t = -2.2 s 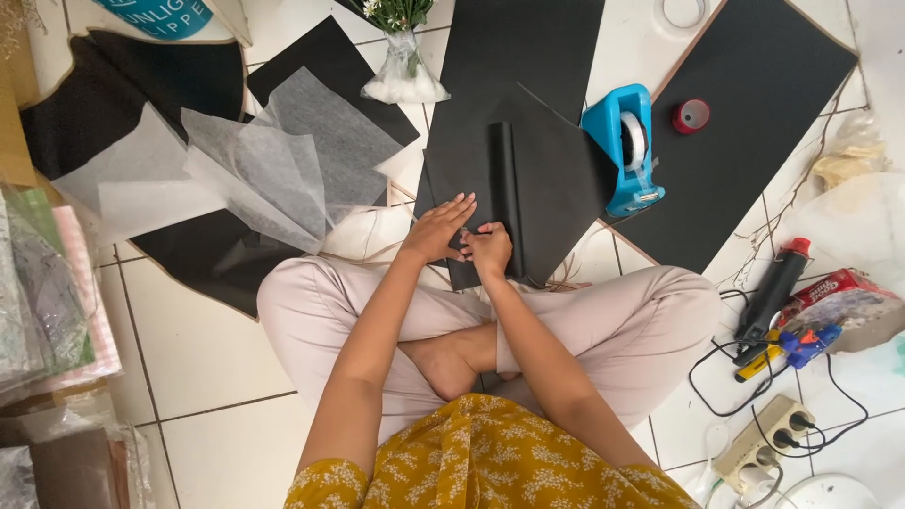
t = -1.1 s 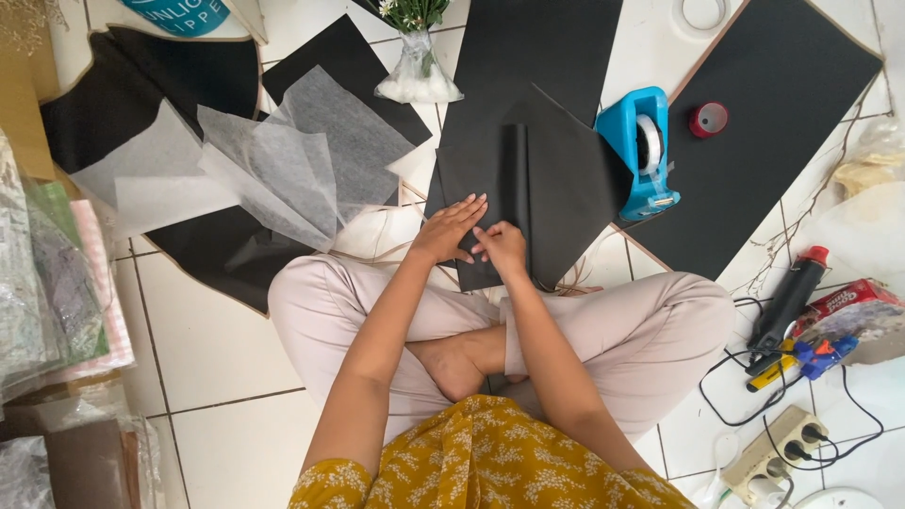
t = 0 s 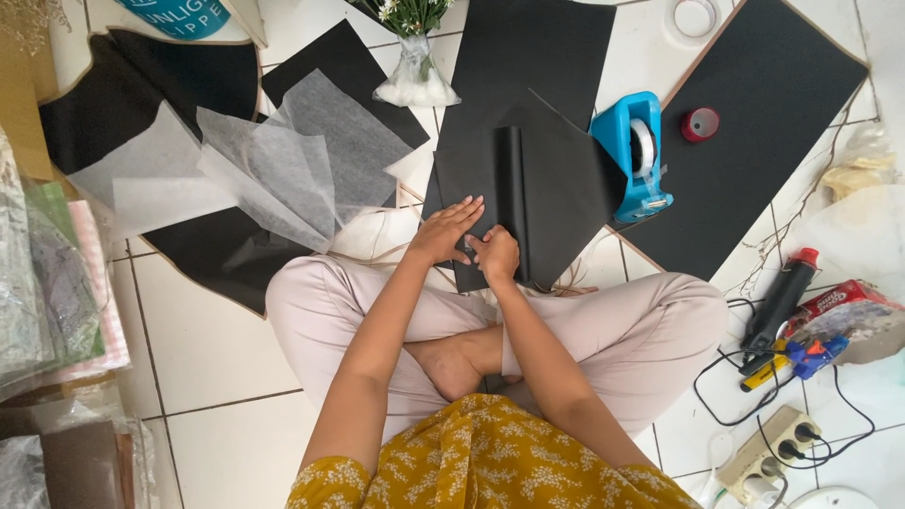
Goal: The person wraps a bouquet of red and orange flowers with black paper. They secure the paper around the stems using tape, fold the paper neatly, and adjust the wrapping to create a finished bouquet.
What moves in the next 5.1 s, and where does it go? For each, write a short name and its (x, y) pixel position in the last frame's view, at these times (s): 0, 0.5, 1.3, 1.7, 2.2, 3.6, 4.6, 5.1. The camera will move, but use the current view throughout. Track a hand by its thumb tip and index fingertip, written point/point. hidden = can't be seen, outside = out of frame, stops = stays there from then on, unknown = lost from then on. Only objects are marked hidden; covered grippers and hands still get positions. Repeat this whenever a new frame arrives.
bouquet of red and orange flowers: (413, 25) (413, 25) (413, 25) outside outside (466, 132) stops
folded black wrapping paper: (502, 198) (503, 199) (521, 173) (525, 172) (536, 166) (534, 140) stops
left hand: (466, 265)/(483, 209) (466, 265)/(484, 209) (450, 122)/(458, 90) (454, 69)/(451, 44) (445, 95)/(448, 82) (477, 231)/(473, 214) (471, 217)/(467, 211) (474, 221)/(472, 210)
right hand: (470, 239)/(482, 243) (471, 242)/(480, 245) (518, 211)/(516, 197) (510, 220)/(509, 202) (524, 216)/(524, 193) (496, 216)/(499, 199) stops

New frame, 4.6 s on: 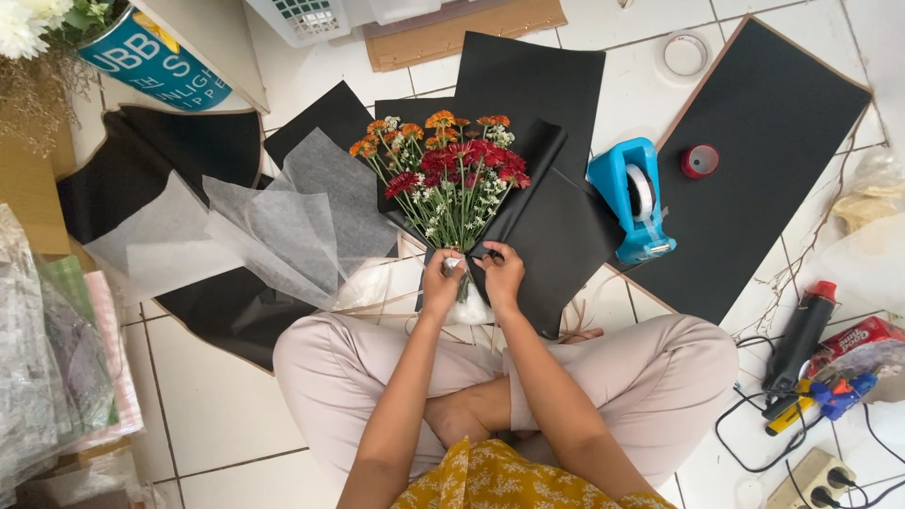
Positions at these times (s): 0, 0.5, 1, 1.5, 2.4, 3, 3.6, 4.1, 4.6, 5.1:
left hand: (462, 261)/(459, 255) (466, 265)/(464, 254) (468, 262)/(465, 252) (471, 263)/(467, 252) (473, 265)/(470, 251) (473, 264)/(471, 246) stops

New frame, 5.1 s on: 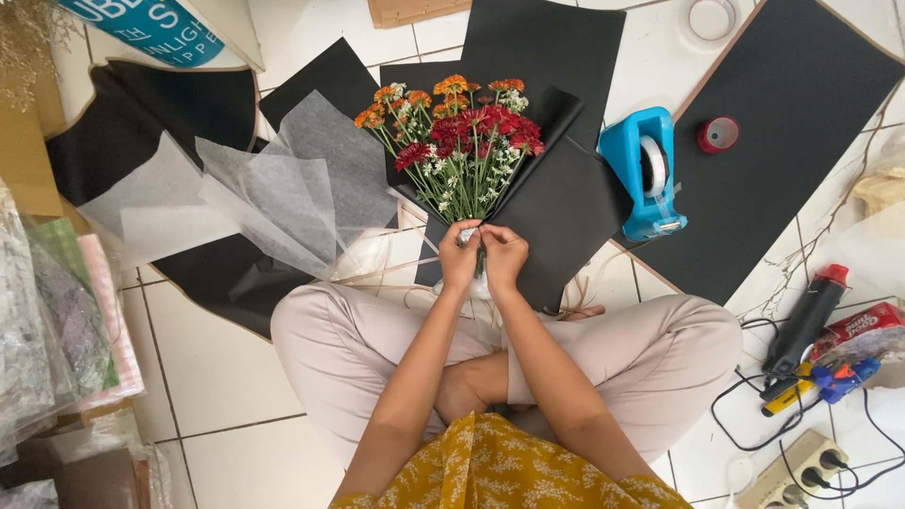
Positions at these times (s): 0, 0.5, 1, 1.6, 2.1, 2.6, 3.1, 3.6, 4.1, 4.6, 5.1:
strip of clear tape: hidden hidden hidden hidden (667, 227) (657, 225) (490, 236) (465, 225) (476, 232) hidden hidden
left hand: (477, 230)/(478, 218) (480, 226)/(476, 217) (477, 227)/(474, 220) (477, 229)/(475, 222) (475, 229)/(473, 222) (477, 228)/(473, 222) stops
right hand: (479, 230)/(482, 224) (487, 239)/(481, 225) (485, 250)/(479, 227) (694, 210)/(691, 202) (671, 245)/(672, 238) (663, 238)/(667, 234) (497, 232)/(496, 229) (481, 218)/(483, 225) (484, 232)/(484, 225) stops

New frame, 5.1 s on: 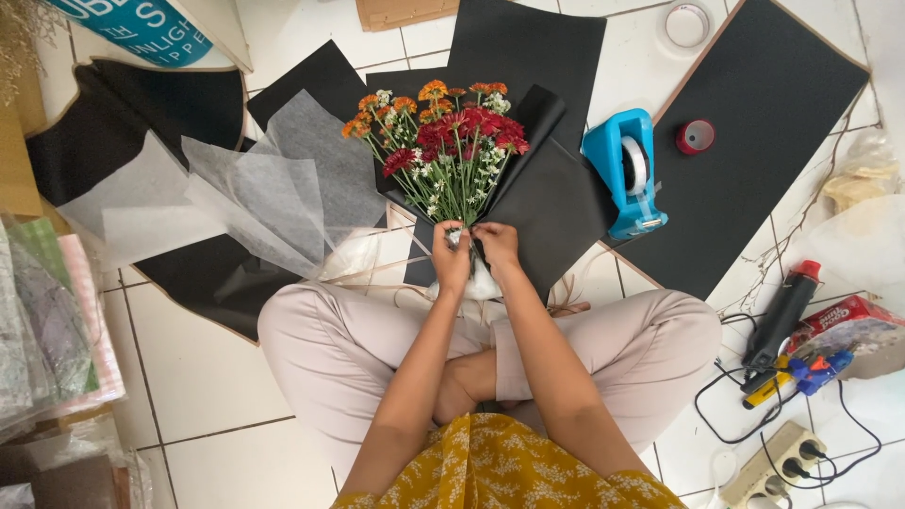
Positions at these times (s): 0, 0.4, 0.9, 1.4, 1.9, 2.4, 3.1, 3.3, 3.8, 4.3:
strip of clear tape: hidden hidden hidden hidden hidden hidden (633, 184) (635, 197) (635, 218) (483, 238)
right hand: (474, 227)/(473, 225) (476, 230)/(476, 223) (476, 230)/(478, 221) (476, 228)/(478, 225) (477, 228)/(477, 224) (479, 233)/(480, 230) (641, 197)/(645, 182) (644, 208)/(654, 185) (640, 231)/(645, 226) (493, 241)/(492, 237)

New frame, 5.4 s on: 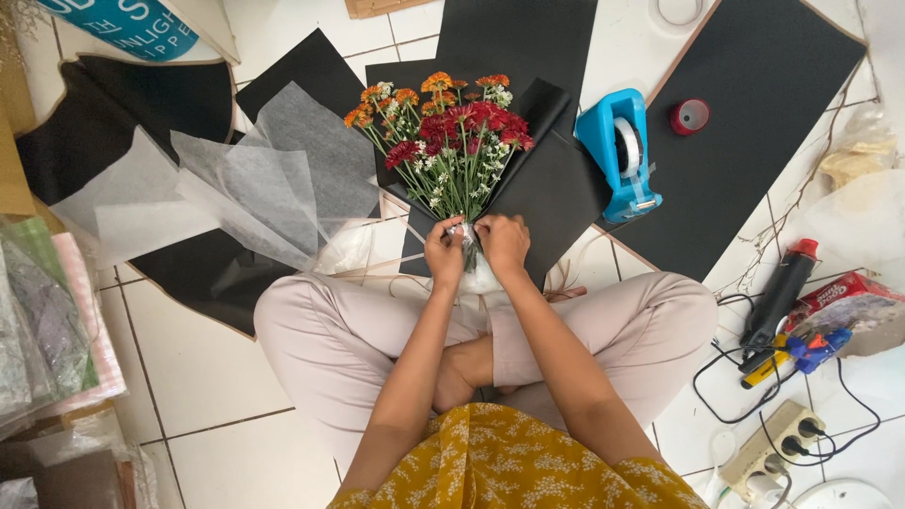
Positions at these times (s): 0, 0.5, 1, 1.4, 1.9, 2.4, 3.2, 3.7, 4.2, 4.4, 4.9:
bouquet of red and orange flowers: (447, 148) (444, 145) (442, 143) (445, 140) (451, 143) (453, 144) (454, 147) (453, 148) (450, 134) (449, 117) (434, 103)
folded black wrapping paper: (529, 137) (528, 132) (523, 126) (527, 127) (536, 133) (539, 135) (538, 136) (538, 136) (546, 112) (555, 83) (497, 107)
left hand: (459, 226)/(459, 215) (458, 225)/(458, 214) (456, 222)/(457, 211) (459, 220)/(460, 210) (463, 223)/(463, 214) (465, 226)/(463, 217) (464, 227)/(426, 218) (464, 229)/(446, 228) (463, 227)/(464, 220) (471, 222)/(464, 213) (470, 217)/(453, 212)
right hand: (477, 228)/(476, 227) (475, 223)/(472, 218) (489, 216)/(494, 206) (476, 226)/(484, 214) (469, 236)/(478, 220) (468, 238)/(473, 221) (469, 239)/(475, 223) (469, 237)/(474, 220) (474, 230)/(477, 215) stops

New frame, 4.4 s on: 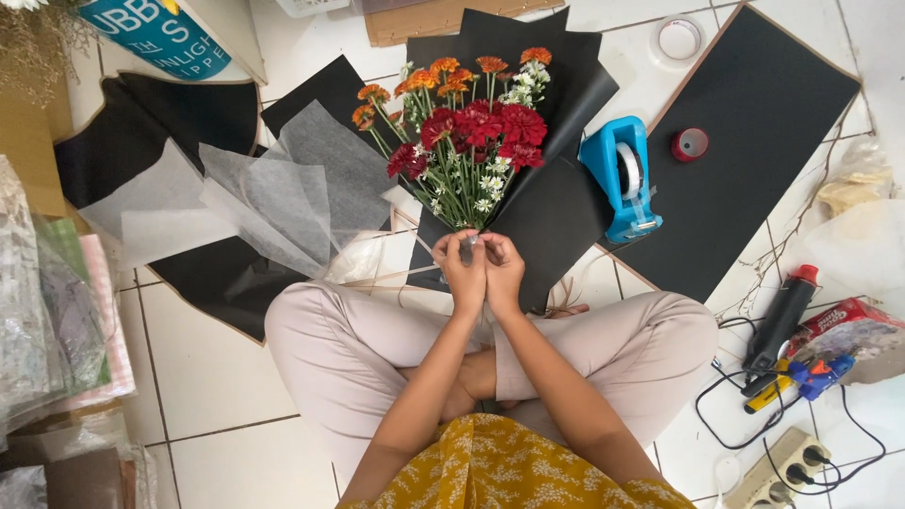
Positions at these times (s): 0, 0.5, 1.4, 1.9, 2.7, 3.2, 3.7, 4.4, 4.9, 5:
bouquet of red and orange flowers: (461, 141) (447, 128) (478, 252) (486, 263) (499, 281) (495, 278) (494, 286) (492, 295) (494, 283) (497, 284)
folded black wrapping paper: (561, 113) (507, 133) (418, 133) (419, 143) (433, 159) (426, 150) (422, 142) (416, 145) (417, 158) (420, 162)
left hand: (479, 241)/(472, 233) (478, 236)/(461, 231) (473, 241)/(487, 216) (480, 247)/(494, 228) (487, 255)/(509, 237) (481, 247)/(495, 223) (482, 244)/(491, 220) (474, 251)/(480, 230) (473, 247)/(476, 217) (476, 250)/(479, 219)
right hand: (481, 248)/(484, 233) (485, 240)/(484, 230) (490, 240)/(494, 225) (493, 234)/(504, 224) (511, 173)/(518, 181) (509, 223)/(505, 219) (490, 245)/(493, 229) (450, 243)/(444, 200) (637, 217)/(669, 196) (639, 219)/(645, 207)

